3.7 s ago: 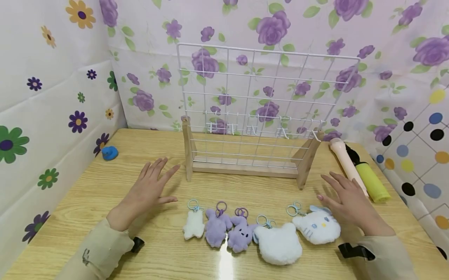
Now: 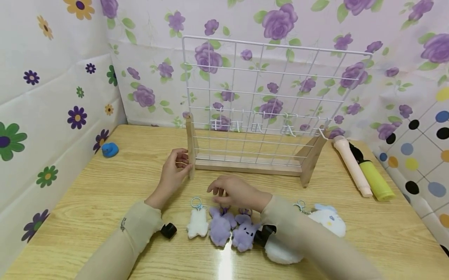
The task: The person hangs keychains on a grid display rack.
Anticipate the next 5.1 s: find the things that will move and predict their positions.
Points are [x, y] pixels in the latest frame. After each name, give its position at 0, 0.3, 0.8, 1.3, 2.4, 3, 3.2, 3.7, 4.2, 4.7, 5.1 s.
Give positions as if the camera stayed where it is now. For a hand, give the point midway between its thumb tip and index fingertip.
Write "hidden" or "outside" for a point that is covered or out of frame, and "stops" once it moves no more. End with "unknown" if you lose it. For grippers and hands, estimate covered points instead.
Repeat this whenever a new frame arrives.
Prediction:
small white plush keychain: [198, 222] [198, 222] [198, 222] [197, 222] [196, 223] [198, 213] [201, 213] [209, 191] [214, 156] [216, 148] [215, 148]
right hand: [208, 194] [201, 195] [195, 199] [193, 202] [193, 201] [197, 197] [198, 191] [206, 166] [213, 134] [214, 128] [214, 127]

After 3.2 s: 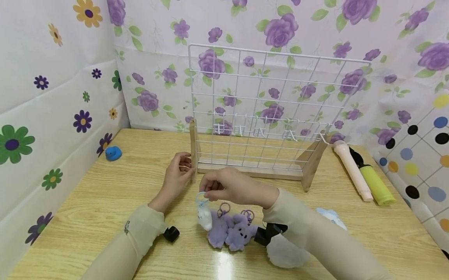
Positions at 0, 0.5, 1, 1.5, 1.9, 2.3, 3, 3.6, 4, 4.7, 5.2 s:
small white plush keychain: [204, 215] [212, 194] [216, 159] [218, 151] stops
right hand: [201, 194] [210, 168] [216, 137] [217, 132] [217, 131] [219, 127] [232, 138] [232, 170] [228, 188] [224, 200] [222, 205]

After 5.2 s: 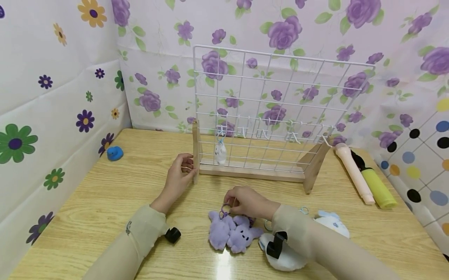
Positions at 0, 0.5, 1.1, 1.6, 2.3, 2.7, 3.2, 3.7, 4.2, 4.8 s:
purple plush keychain: [220, 230] [220, 230] [220, 231] [222, 227] [229, 205] [239, 185] [244, 168] [244, 156] stops
right hand: [224, 206] [224, 208] [225, 206] [227, 201] [230, 185] [237, 168] [243, 148] [243, 136] stops

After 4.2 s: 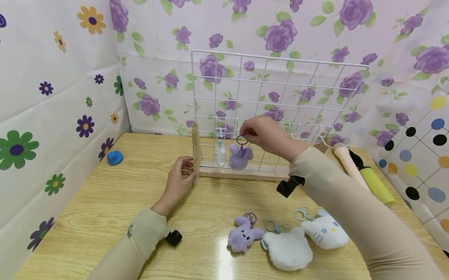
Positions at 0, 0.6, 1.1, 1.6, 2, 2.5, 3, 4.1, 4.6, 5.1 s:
right hand: [240, 137] [241, 135] [246, 135] [251, 144] [249, 162] [246, 185] [248, 200] [250, 214] stops

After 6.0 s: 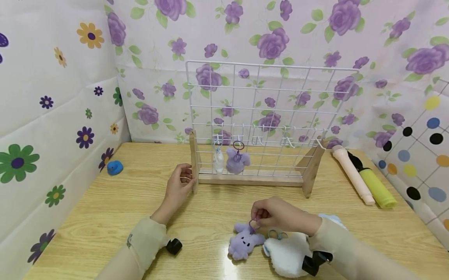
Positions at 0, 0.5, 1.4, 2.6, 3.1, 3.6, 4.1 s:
purple plush keychain with face: [244, 242] [248, 240] [263, 201] [257, 165] stops
right hand: [251, 222] [254, 218] [263, 183] [262, 144] stops

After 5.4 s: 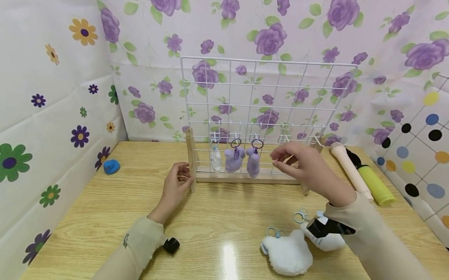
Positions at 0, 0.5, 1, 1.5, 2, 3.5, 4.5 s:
right hand: [269, 161] [270, 183] [270, 197] [270, 211] [270, 220] [266, 228] [277, 215]

